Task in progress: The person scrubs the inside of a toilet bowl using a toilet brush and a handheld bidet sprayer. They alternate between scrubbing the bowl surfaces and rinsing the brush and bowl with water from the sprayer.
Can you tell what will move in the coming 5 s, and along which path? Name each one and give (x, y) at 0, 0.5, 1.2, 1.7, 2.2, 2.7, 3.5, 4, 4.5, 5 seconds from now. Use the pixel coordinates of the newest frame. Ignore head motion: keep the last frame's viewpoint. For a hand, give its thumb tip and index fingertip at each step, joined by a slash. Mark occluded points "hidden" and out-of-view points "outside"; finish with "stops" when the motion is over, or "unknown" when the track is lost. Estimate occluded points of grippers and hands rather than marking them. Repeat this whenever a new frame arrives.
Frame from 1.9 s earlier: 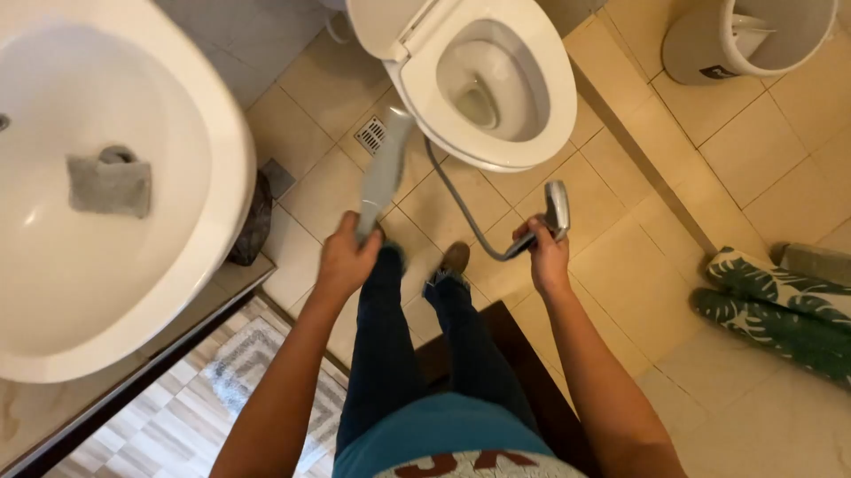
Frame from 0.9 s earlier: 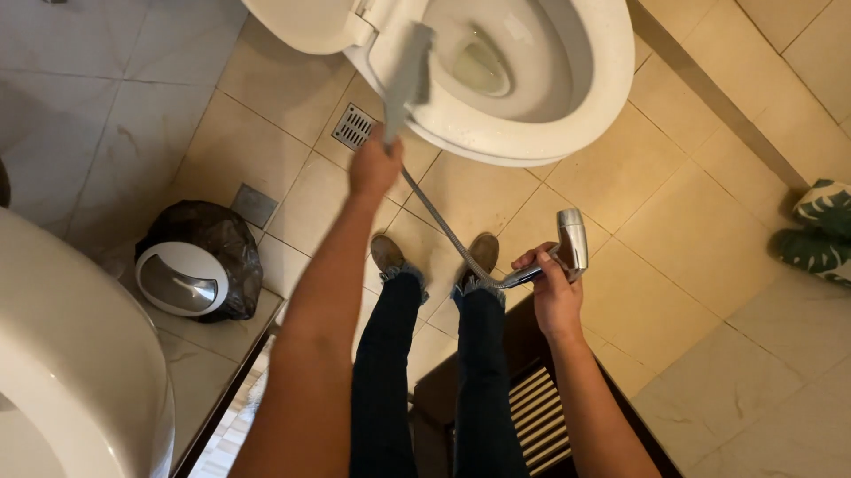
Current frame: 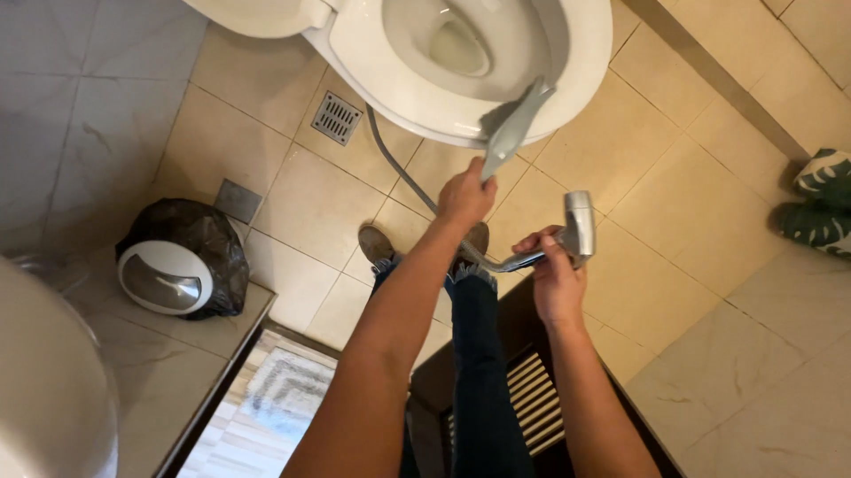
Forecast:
grey scrub brush: (511, 134) (445, 98) outside outside outside (535, 23) (518, 119) (367, 38) (342, 45) outside
chrome handheld bidet sprayer: (573, 236) (603, 234) (612, 181) (630, 154) (676, 188) (710, 248) (704, 260) (679, 231) (634, 191) (626, 170)
left hand: (495, 180)/(485, 166) (441, 152)/(434, 158) (375, 37)/(359, 13) (433, 3)/outside (448, 5)/outside (521, 66)/(503, 47) (500, 164)/(489, 149) (358, 89)/(341, 84) (338, 106)/(322, 96) (384, 34)/(377, 11)
right hand: (547, 236)/(544, 232) (579, 234)/(573, 229) (581, 187)/(577, 183) (599, 156)/(592, 151) (647, 190)/(635, 184) (681, 247)/(669, 238) (675, 264)/(662, 251) (651, 236)/(640, 226) (600, 200)/(595, 198) (591, 183)/(586, 175)

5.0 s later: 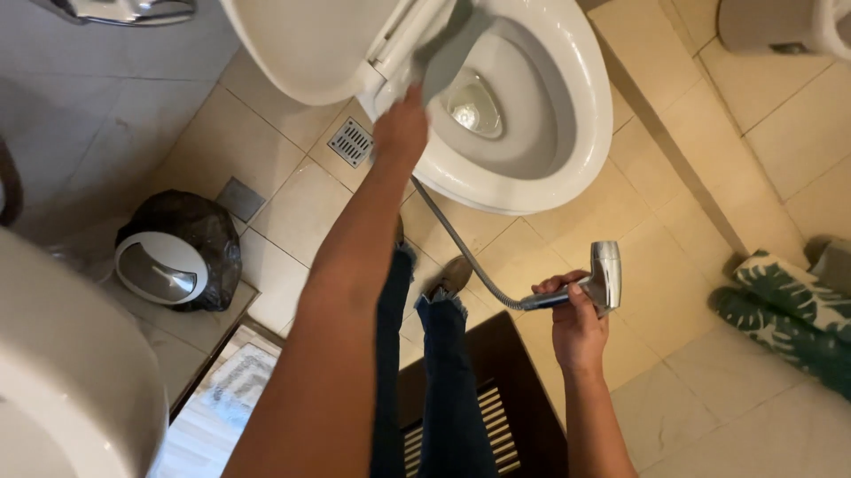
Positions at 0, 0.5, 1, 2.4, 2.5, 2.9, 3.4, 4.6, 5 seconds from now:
grey scrub brush: (445, 56) (490, 163) (551, 268) (407, 131) (402, 109) (502, 50) (470, 48) (405, 98) (477, 187)
chrome handheld bidet sprayer: (600, 284) (628, 295) (600, 307) (581, 287) (590, 284) (632, 270) (657, 279) (639, 291) (614, 288)
left hand: (419, 111)/(416, 88) (471, 212)/(473, 198) (544, 314)/(552, 261) (394, 178)/(382, 163) (390, 155)/(373, 140) (487, 98)/(482, 70) (473, 86)/(453, 66) (391, 146)/(380, 139) (448, 224)/(446, 215)
right hand: (572, 288)/(569, 280) (595, 304)/(592, 291) (584, 279)/(612, 259) (566, 286)/(556, 282) (576, 282)/(567, 279) (609, 270)/(599, 266) (633, 280)/(623, 277) (621, 290)/(607, 284) (595, 287)/(583, 280)

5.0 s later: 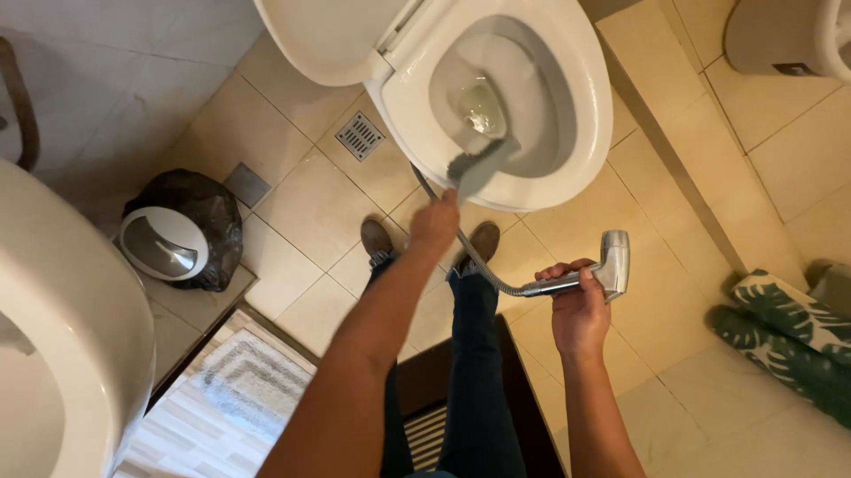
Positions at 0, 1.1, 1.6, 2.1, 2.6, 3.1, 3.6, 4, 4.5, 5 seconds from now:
grey scrub brush: (479, 173) (442, 135) (388, 106) (498, 169) (467, 176) (484, 159) (551, 192) (433, 160) (560, 192) (595, 179)
chrome handheld bidet sprayer: (608, 272) (570, 242) (561, 238) (575, 235) (485, 201) (455, 194) (429, 169) (393, 142) (392, 149) (442, 160)
left hand: (448, 207)/(446, 199) (430, 183)/(419, 174) (387, 159)/(374, 149) (485, 224)/(480, 187) (470, 250)/(471, 228) (456, 234)/(447, 222) (427, 214)/(426, 209) (406, 210)/(388, 186) (415, 185)/(398, 186) (453, 196)/(436, 199)
right hand: (589, 270)/(577, 264) (551, 241)/(543, 243) (543, 237)/(536, 241) (564, 232)/(549, 235) (468, 187)/(469, 198) (476, 190)/(457, 201) (539, 209)/(534, 216) (430, 181)/(423, 192) (555, 211)/(550, 223) (613, 209)/(614, 213)

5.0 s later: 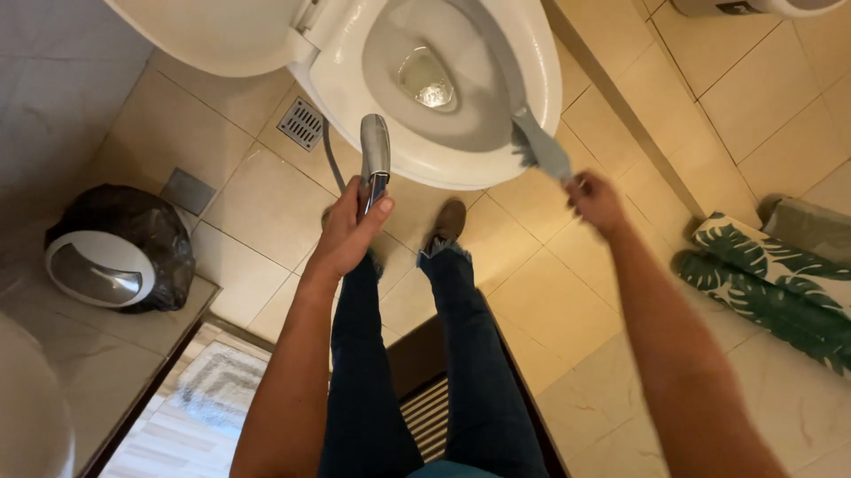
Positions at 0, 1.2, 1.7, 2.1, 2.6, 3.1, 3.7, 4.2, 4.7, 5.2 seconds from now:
grey scrub brush: (547, 153) outside (398, 120) (465, 148) (468, 161) outside (489, 31) outside (399, 155) (424, 172)
chrome handheld bidet sprayer: (375, 159) (340, 195) (331, 202) (308, 222) (338, 229) (377, 235) (394, 234) (387, 240) (339, 243) (314, 239)
left hand: (391, 199)/(376, 202) (361, 229)/(351, 221) (349, 239)/(340, 237) (326, 261)/(316, 255) (352, 271)/(338, 261) (389, 274)/(378, 265) (413, 277)/(393, 268) (409, 277)/(394, 268) (362, 284)/(347, 272) (326, 285)/(313, 279)
right hand: (568, 182)/(569, 185) outside (406, 148)/(417, 134) (471, 162)/(482, 149) (469, 168)/(482, 160) (511, 2)/outside (533, 48)/(527, 34) (523, 31)/(536, 4) (418, 195)/(426, 168) (429, 209)/(433, 199)

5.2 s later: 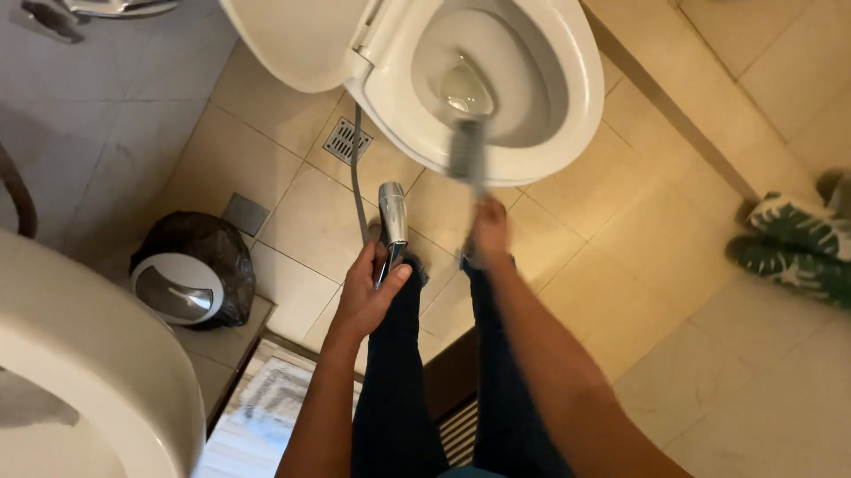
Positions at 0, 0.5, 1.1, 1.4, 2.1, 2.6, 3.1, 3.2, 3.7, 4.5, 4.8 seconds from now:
grey scrub brush: (475, 169) (455, 157) (565, 98) (575, 121) outside (475, 144) (503, 151) (458, 130) (455, 144) (463, 79) (461, 138)
chrome handheld bidet sprayer: (394, 227) (419, 221) (431, 225) (440, 217) (461, 190) (422, 218) (430, 221) (426, 224) (420, 236) (415, 224) (419, 228)
left hand: (409, 268)/(394, 265) (438, 258)/(420, 254) (444, 265)/(433, 250) (461, 255)/(440, 241) (486, 223)/(465, 223) (446, 256)/(429, 250) (451, 258)/(433, 256) (450, 262)/(431, 256) (447, 275)/(429, 268) (440, 261)/(422, 254) (443, 266)/(426, 255)
right hand: (482, 204)/(485, 194) (455, 194)/(468, 174) (590, 128)/(589, 98) (600, 133)/(600, 132) (567, 17)/outside (496, 169)/(500, 154) (518, 166)/(519, 161) (465, 150)/(475, 144) (460, 148)/(458, 162) (468, 84)/(457, 96) (465, 148)/(471, 157)

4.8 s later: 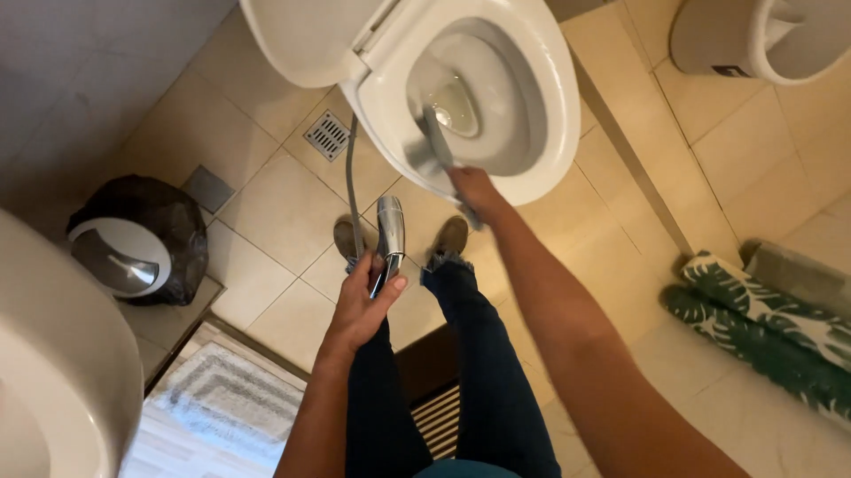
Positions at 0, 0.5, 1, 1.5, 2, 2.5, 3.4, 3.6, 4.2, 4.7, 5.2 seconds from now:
grey scrub brush: (443, 155) (539, 87) (555, 154) (494, 28) (483, 45) (559, 62) (443, 168) (529, 203) (547, 207) (490, 201) (452, 142)
chrome handheld bidet sprayer: (391, 239) (399, 242) (413, 242) (411, 242) (419, 236) (403, 233) (375, 240) (370, 242) (402, 213) (378, 184) (342, 222)
left hand: (408, 279)/(393, 265) (412, 281)/(403, 266) (424, 280)/(412, 271) (425, 279)/(415, 273) (436, 272)/(419, 269) (425, 267)/(406, 264) (392, 276)/(383, 264) (381, 280)/(373, 272) (407, 236)/(396, 243) (383, 202)/(375, 214) (352, 250)/(346, 257)
right hand: (445, 166)/(449, 174) (567, 105)/(566, 95) (590, 165)/(588, 169) (528, 31)/(522, 14) (516, 53)/(509, 44) (580, 95)/(583, 73) (446, 201)/(451, 193) (528, 233)/(533, 225) (543, 239)/(552, 229) (493, 233)/(493, 231) (447, 185)/(472, 168)

